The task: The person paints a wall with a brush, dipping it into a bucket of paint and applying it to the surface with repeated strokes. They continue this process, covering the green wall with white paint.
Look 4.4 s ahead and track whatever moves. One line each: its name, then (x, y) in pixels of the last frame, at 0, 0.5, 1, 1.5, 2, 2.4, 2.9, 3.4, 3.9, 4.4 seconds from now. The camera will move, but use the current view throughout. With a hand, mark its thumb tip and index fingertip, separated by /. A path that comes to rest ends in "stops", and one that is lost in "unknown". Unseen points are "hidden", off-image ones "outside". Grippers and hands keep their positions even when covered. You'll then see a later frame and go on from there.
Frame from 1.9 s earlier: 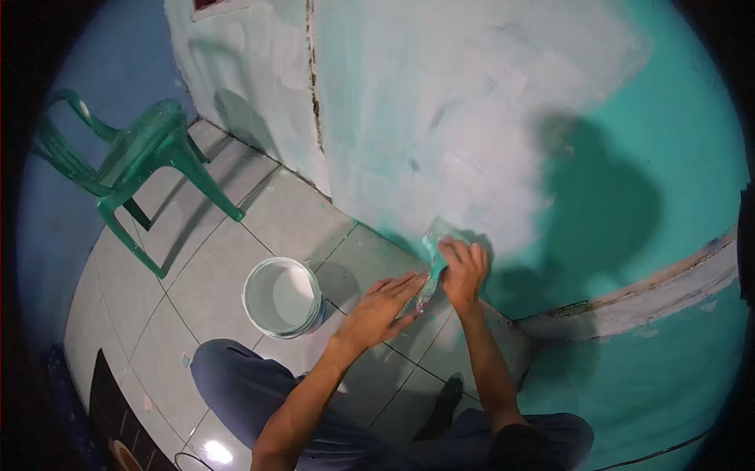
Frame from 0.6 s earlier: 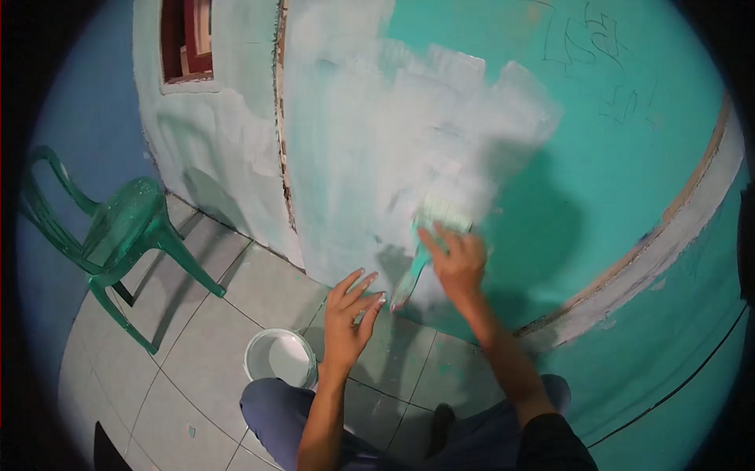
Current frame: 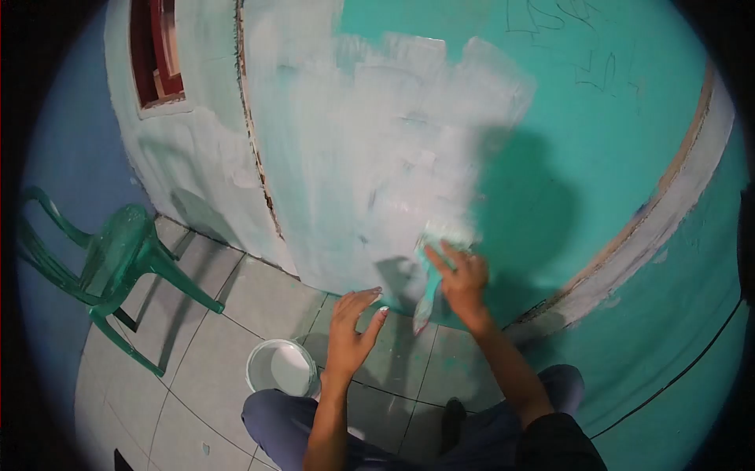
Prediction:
paintbrush with a teal handle: (434, 266) (471, 240) (430, 293) (406, 298) (393, 324) (390, 338) (397, 328) (388, 341) (406, 337) (419, 331)
left hand: (383, 309)/(377, 293) (409, 311)/(408, 297) (407, 326)/(406, 309) (385, 329)/(379, 313) (374, 357)/(369, 340) (371, 360)/(367, 344) (367, 362)/(363, 346) (368, 357)/(363, 339) (384, 356)/(381, 340) (390, 357)/(386, 339)
right hand: (449, 263)/(428, 246) (484, 238)/(465, 218) (441, 291)/(428, 278) (427, 291)/(406, 282) (405, 318)/(390, 309) (401, 332)/(386, 324) (407, 322)/(395, 314) (397, 333)/(383, 325) (415, 329)/(401, 325) (428, 323)/(413, 319)

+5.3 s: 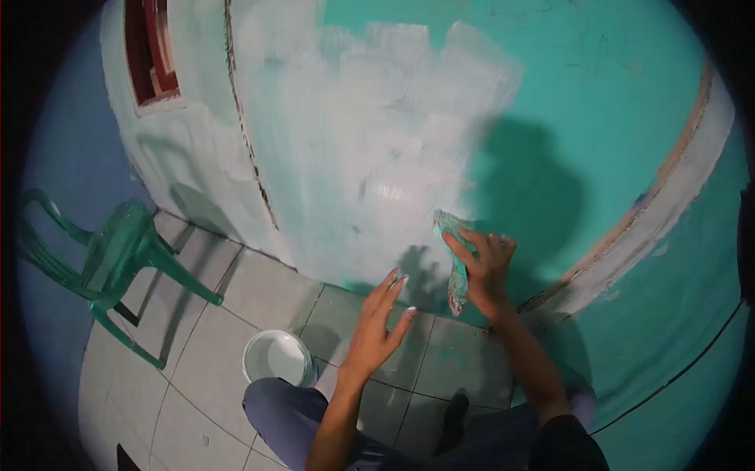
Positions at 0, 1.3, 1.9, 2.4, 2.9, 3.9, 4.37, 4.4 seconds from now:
paintbrush with a teal handle: (457, 253) (383, 269) (372, 302) (363, 305) (360, 219) (375, 172) (342, 239) (342, 227)
left hand: (410, 310)/(402, 276) (355, 335)/(351, 318) (347, 354)/(341, 340) (349, 346)/(344, 324) (346, 302)/(352, 266) (318, 288)/(309, 248) (307, 287)/(299, 251) (305, 286)/(297, 251)
right hand: (467, 249)/(448, 230) (402, 261)/(377, 245) (385, 299)/(368, 289) (376, 302)/(359, 288) (379, 218)/(351, 197) (396, 162)/(366, 143) (359, 236)/(333, 220) (358, 223)/(331, 206)

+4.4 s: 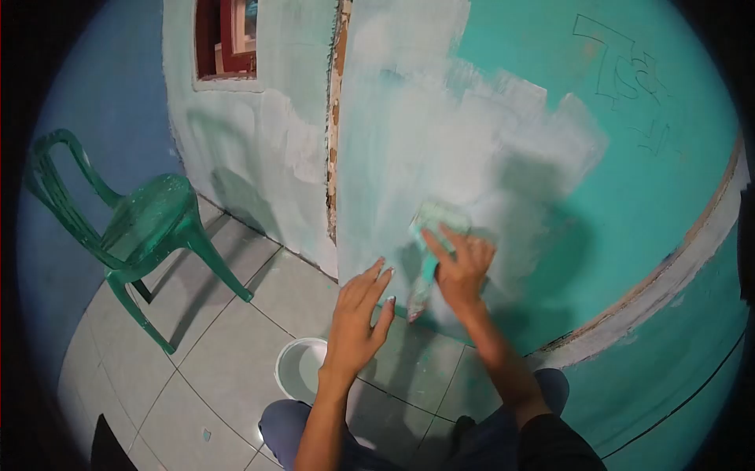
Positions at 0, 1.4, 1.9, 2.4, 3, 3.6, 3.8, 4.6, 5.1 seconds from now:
paintbrush with a teal handle: (429, 251) (372, 268) (356, 283) (386, 265) (392, 322) (403, 315) (403, 331) (330, 382) (351, 376)
left hand: (390, 302)/(392, 267) (335, 332)/(333, 294) (328, 329)/(324, 293) (343, 319)/(344, 281) (354, 330)/(362, 291) (366, 340)/(375, 308) (359, 368)/(361, 340) (322, 409)/(284, 364) (335, 397)/(304, 358)
right hand: (443, 249)/(425, 229) (389, 264)/(372, 250) (370, 282)/(351, 271) (408, 261)/(387, 252) (406, 313)/(395, 308) (416, 312)/(408, 307) (413, 328)/(407, 321) (335, 377)/(328, 374) (353, 372)/(333, 378)

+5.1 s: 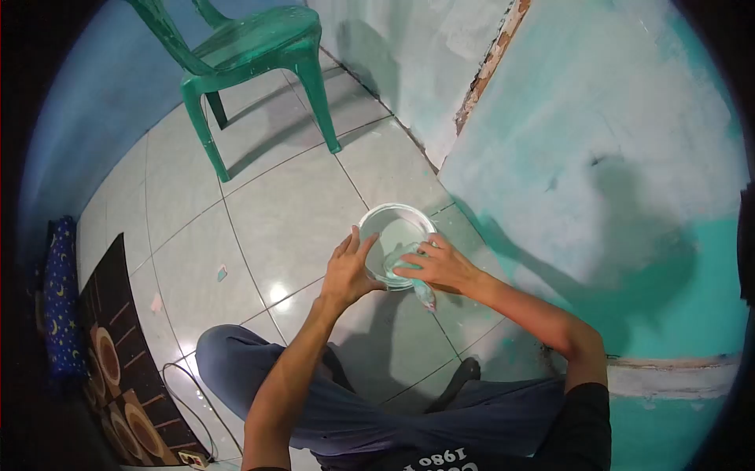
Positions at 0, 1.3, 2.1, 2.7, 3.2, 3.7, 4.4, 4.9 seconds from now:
paintbrush with a teal handle: (414, 272) (402, 259) (419, 269) (426, 277) (424, 272) (423, 283) (467, 241) (463, 231)
left hand: (384, 287)/(375, 229) (377, 285)/(368, 225) (378, 284)/(365, 224) (378, 284)/(366, 223) (378, 284)/(366, 224) (388, 286)/(373, 220) (440, 266)/(434, 224) (437, 264)/(441, 227)
right hand: (418, 269)/(395, 265) (422, 267)/(408, 258) (425, 275)/(407, 268) (427, 279)/(408, 272) (430, 278)/(411, 269) (427, 283)/(408, 272) (474, 244)/(470, 228) (468, 240)/(462, 224)

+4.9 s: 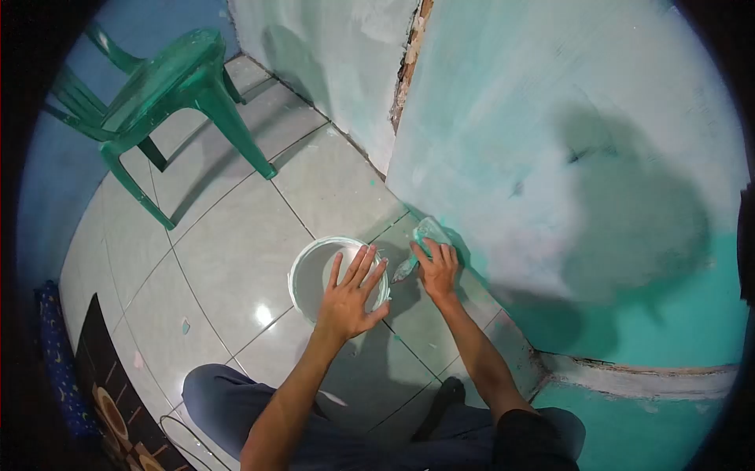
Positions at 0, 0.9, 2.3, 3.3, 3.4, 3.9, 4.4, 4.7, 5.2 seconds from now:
paintbrush with a teal handle: (419, 247) (422, 238) (437, 229) (449, 260) (448, 267) (455, 268) (450, 274) (446, 278) (461, 276)
left hand: (386, 301)/(384, 258) (387, 301)/(383, 258) (386, 302)/(384, 260) (386, 302)/(384, 260) (385, 299)/(383, 258) (386, 300)/(386, 259) (386, 298)/(387, 260) (391, 304)/(404, 273) (392, 303)/(404, 274)
right hand: (426, 256)/(416, 240) (426, 244)/(417, 232) (437, 245)/(436, 220) (450, 273)/(440, 260) (449, 274)/(440, 263) (460, 276)/(452, 265) (454, 280)/(446, 269) (452, 284)/(444, 273) (462, 280)/(456, 274)

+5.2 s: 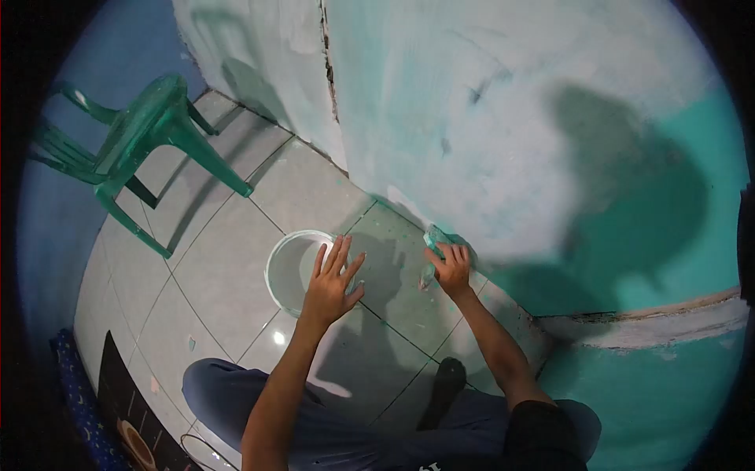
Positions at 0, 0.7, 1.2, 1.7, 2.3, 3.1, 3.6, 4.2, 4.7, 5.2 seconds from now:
paintbrush with a teal handle: (432, 251) (432, 246) (437, 243) (442, 244) (440, 245) (401, 253) (398, 233) (383, 219) stops
right hand: (434, 254)/(426, 249) (437, 252)/(428, 244) (433, 250)/(422, 241) (438, 254)/(425, 239) (438, 251)/(427, 243) (411, 254)/(392, 239) (409, 236)/(393, 221) (391, 225)/(375, 212) (379, 228)/(374, 213) (382, 229)/(370, 218)

